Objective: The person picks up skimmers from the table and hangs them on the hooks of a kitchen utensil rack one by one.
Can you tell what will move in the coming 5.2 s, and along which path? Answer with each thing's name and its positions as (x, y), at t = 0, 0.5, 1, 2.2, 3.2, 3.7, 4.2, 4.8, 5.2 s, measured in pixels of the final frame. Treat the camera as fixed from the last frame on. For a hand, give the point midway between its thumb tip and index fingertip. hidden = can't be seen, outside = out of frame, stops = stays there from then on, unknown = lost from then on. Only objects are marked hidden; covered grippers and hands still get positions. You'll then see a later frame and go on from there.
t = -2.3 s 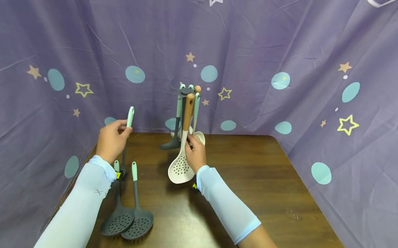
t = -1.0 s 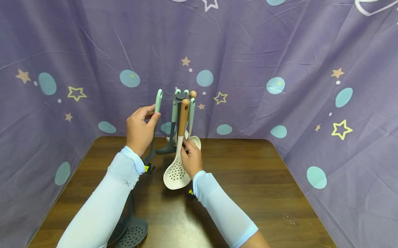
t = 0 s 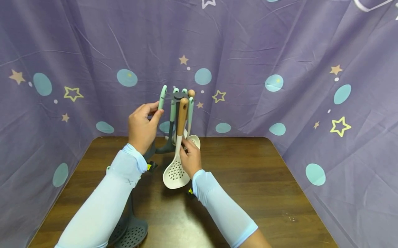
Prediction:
dark gray skimmer with mint handle: (157, 125) (159, 128) (161, 128) (159, 135) stops
dark gray skimmer with mint handle: (123, 222) (123, 222) (123, 222) (123, 222) (123, 222) (111, 220) (114, 218) (114, 208) (119, 199)
left hand: (165, 105) (168, 108) (169, 111) (124, 148) (113, 166) (113, 181) (110, 182) (112, 162) (116, 143)

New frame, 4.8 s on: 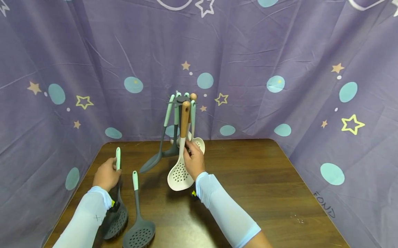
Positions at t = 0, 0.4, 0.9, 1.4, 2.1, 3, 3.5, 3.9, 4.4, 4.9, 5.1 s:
dark gray skimmer with mint handle: (118, 195) (121, 175) (131, 154) (139, 143) (153, 142) (156, 141) (158, 140) (162, 140) (168, 138) stops
left hand: (120, 165) (123, 146) (134, 129) (143, 121) (157, 122) (161, 123) (164, 123) (167, 123) (173, 123) stops

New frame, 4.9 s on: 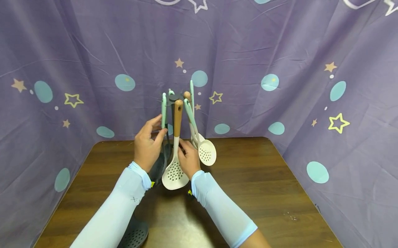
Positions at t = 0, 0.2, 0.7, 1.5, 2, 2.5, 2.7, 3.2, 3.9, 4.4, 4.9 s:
dark gray skimmer with mint handle: (162, 137) (161, 137) (154, 138) (150, 140) stops
dark gray skimmer with mint handle: (136, 226) (136, 226) (136, 226) (136, 226) (121, 218) (121, 217) (117, 213) hidden (128, 158) (148, 151) (156, 146)
left hand: (167, 122) (166, 122) (161, 128) (121, 167) (128, 184) (128, 180) (126, 173) (123, 145) (144, 127) (160, 123) (166, 122)

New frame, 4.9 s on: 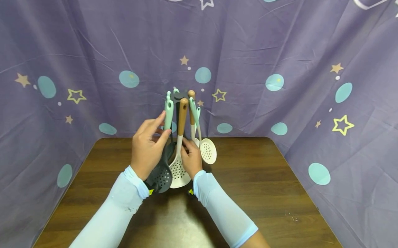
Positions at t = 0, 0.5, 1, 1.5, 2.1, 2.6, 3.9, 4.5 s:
white skimmer with mint handle: (196, 128) (196, 128) (196, 128) (196, 128) (196, 128) (196, 128) (195, 122) (198, 109)
right hand: (183, 141) (183, 141) (184, 144) (187, 154) (185, 169) unknown

